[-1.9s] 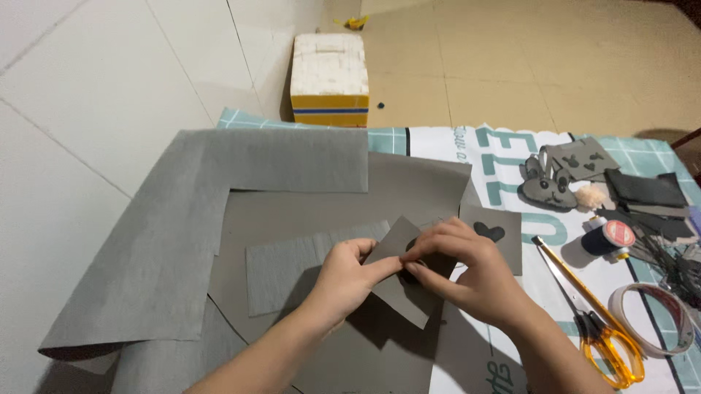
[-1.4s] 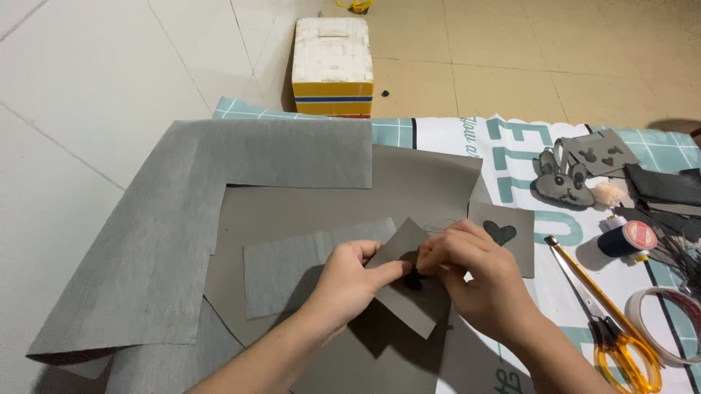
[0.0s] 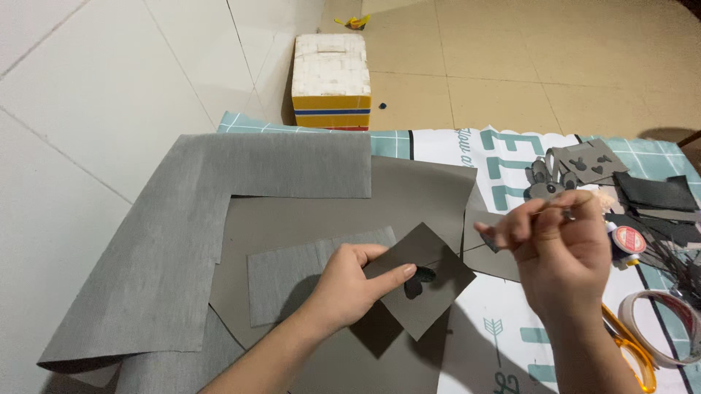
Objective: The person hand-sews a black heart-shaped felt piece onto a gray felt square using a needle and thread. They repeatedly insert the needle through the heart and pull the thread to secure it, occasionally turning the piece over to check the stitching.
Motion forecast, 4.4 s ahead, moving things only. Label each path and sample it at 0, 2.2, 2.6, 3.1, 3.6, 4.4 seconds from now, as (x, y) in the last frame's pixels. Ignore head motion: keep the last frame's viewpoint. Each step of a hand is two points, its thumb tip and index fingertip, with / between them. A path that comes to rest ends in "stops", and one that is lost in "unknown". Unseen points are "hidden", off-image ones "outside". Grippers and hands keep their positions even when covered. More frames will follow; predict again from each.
gray felt square with partly stitched black heart: (418, 280) (454, 294) (448, 306) (447, 302) (446, 302) (434, 273)
sewing needle with dark thread: (548, 208) hidden (457, 305) (450, 294) (454, 282) (502, 248)
left hand: (409, 272)/(403, 281) (423, 299)/(433, 297) (432, 322)/(439, 315) (427, 314)/(437, 307) (421, 304)/(434, 296) (419, 277)/(419, 267)
right hand: (551, 211)/(549, 208) (632, 274)/(653, 255) (475, 326)/(472, 292) (467, 317)/(468, 293) (475, 307)/(464, 272) (495, 254)/(500, 241)

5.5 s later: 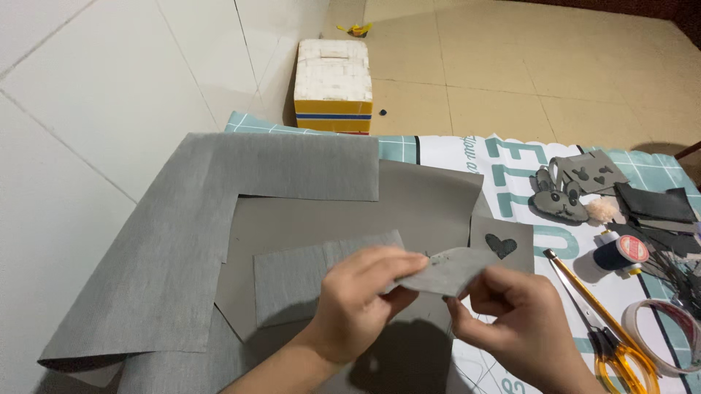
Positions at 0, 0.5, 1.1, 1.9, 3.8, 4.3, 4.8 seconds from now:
gray felt square with partly stitched black heart: (446, 270) (455, 283) (439, 269) (446, 270) (388, 230) (421, 264) (425, 275)
sewing needle with dark thread: (450, 297) (450, 293) (451, 288) (447, 308) hidden (452, 288) (434, 278)
left hand: (420, 288)/(423, 261) (426, 298)/(427, 274) (422, 287)/(422, 264) (425, 294)/(416, 266) (377, 229)/(376, 226) (409, 259)/(409, 258) (415, 274)/(409, 285)
right hand: (456, 311)/(470, 307) (474, 331)/(465, 305) (463, 300)/(457, 287) (464, 320)/(472, 315) unknown

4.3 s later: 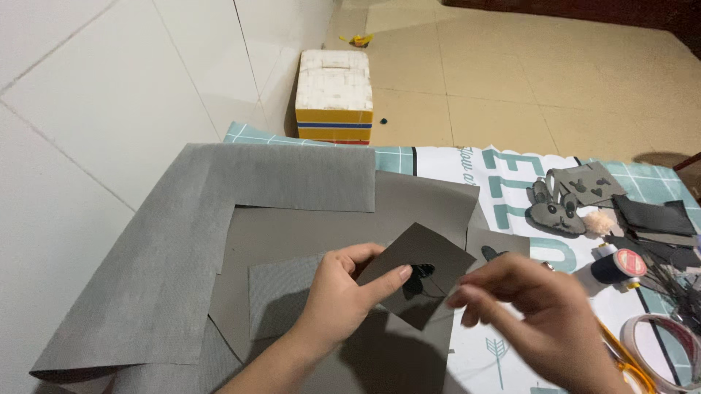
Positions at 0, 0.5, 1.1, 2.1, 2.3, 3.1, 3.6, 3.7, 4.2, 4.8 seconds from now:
gray felt square with partly stitched black heart: (417, 276) (421, 287) (422, 288) (439, 288) (437, 282) (434, 279) (430, 271) (375, 258) (413, 285) (432, 309)
sewing needle with dark thread: (449, 300) (431, 290) (431, 291) hidden hidden hidden hidden (419, 290) (427, 288) (437, 287)
left hand: (405, 271)/(405, 269) (411, 286)/(406, 296) (412, 289)/(408, 297) (409, 298)/(416, 279) (402, 293)/(411, 274) (402, 289)/(410, 270) (388, 284)/(400, 265) (366, 254)/(371, 232) (391, 274)/(400, 266) (411, 305)/(424, 297)
right hand: (477, 295)/(474, 288) (450, 317)/(449, 308) (449, 316)/(449, 309) (443, 319)/(435, 296) (439, 322)/(426, 310) (442, 312)/(426, 301) (439, 302)/(426, 301) (441, 299)/(424, 300) (475, 258)/(463, 254) (454, 276)/(447, 275)

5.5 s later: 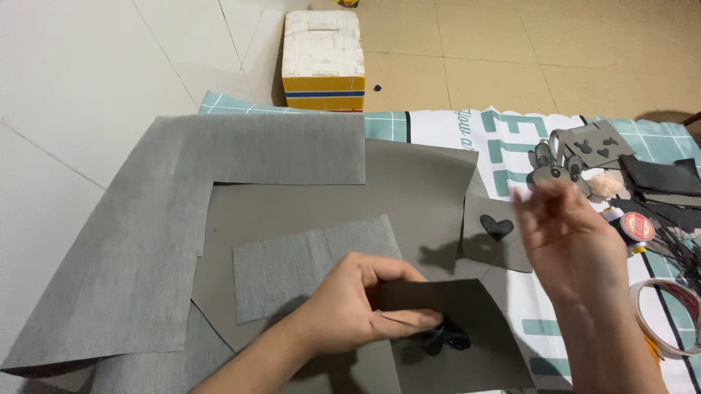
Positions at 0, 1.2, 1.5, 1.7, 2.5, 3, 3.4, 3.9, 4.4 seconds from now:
gray felt square with partly stitched black heart: (449, 334) (436, 293) (437, 291) (437, 289) (429, 281) (419, 270) (420, 263) (428, 277) (437, 300)
sewing needle with dark thread: (539, 192) hidden hidden hidden hidden hidden hidden hidden (444, 310)
left hand: (428, 324)/(428, 315) (418, 279)/(411, 277) (419, 278)/(413, 277) (419, 278)/(410, 278) (414, 269)/(409, 270) (416, 268)/(410, 273) (405, 261)/(405, 259) (400, 279)/(407, 265) (409, 303)/(416, 292)
right hand: (566, 189)/(566, 191) (499, 220)/(506, 197) (468, 286)/(457, 254) (458, 285)/(452, 265) (465, 243)/(460, 208) (438, 279)/(435, 277) (438, 264)/(432, 258) (506, 232)/(486, 205) (475, 298)/(473, 283)

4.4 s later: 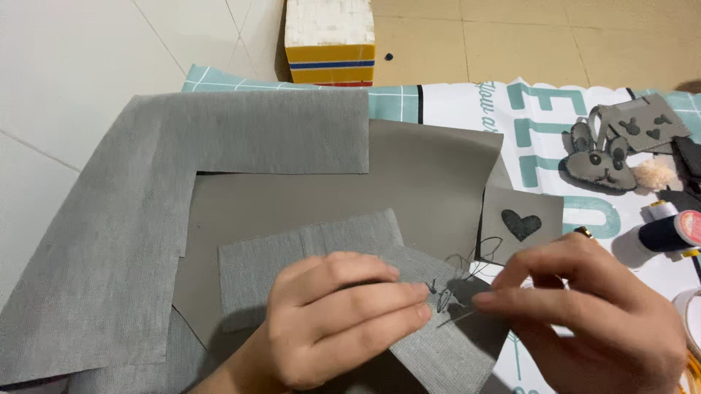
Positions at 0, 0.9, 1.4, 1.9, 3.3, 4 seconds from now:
gray felt square with partly stitched black heart: (449, 317) (448, 316) (452, 322) (465, 324) (470, 328) (450, 301)
sewing needle with dark thread: (456, 317) (453, 311) (461, 301) hidden hidden hidden
left hand: (416, 319)/(424, 307) (420, 325)/(429, 306) (427, 326)/(433, 304) (435, 310)/(443, 301) (441, 310)/(444, 316) (426, 282)/(429, 290)
right hand: (492, 304)/(491, 290) (495, 321)/(479, 301) (489, 307)/(481, 295) (483, 301)/(479, 290) (479, 303)/(467, 289) (458, 291)/(450, 253)

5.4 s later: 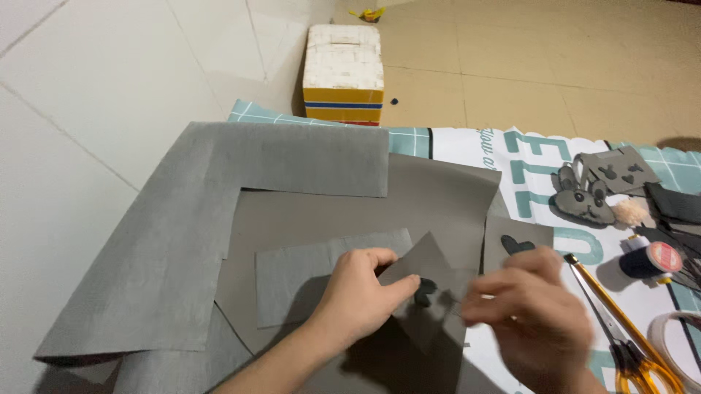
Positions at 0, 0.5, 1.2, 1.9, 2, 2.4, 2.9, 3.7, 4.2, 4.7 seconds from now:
gray felt square with partly stitched black heart: (427, 291) (418, 269) (445, 265) (426, 243) (429, 244) (422, 237) (407, 239) (437, 292) stops
sewing needle with dark thread: (462, 306) (625, 252) (578, 237) (539, 225) (545, 224) (579, 216) (528, 244) (446, 291) (446, 299) (443, 301)
left hand: (421, 283)/(412, 280) (411, 262)/(408, 259) (421, 285)/(429, 262) (403, 258)/(403, 248) (407, 258)/(405, 249) (402, 251)/(400, 245) (396, 240)/(390, 235) (424, 279)/(420, 293) (426, 285)/(421, 302) (422, 288)/(423, 294)
right hand: (478, 296)/(482, 314) (678, 246)/(644, 260) (459, 287)/(469, 274) (547, 235)/(551, 237) (554, 232)/(558, 233) (588, 221)/(590, 229) (543, 236)/(586, 199) (468, 318)/(473, 306) (471, 326)/(477, 317) (467, 324)/(474, 318)

